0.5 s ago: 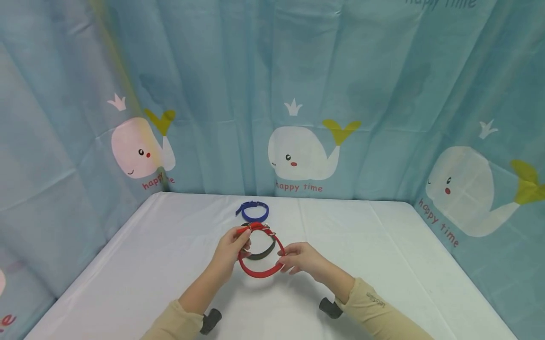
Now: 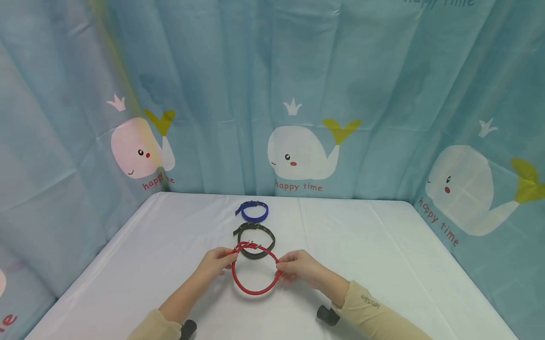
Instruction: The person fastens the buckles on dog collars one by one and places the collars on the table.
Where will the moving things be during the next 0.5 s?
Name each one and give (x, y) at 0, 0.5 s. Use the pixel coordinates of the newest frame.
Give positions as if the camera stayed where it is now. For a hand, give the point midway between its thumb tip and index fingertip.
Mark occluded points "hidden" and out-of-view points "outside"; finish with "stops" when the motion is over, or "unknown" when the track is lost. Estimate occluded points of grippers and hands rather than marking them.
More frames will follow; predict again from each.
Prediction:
left hand: (230, 258) (225, 275)

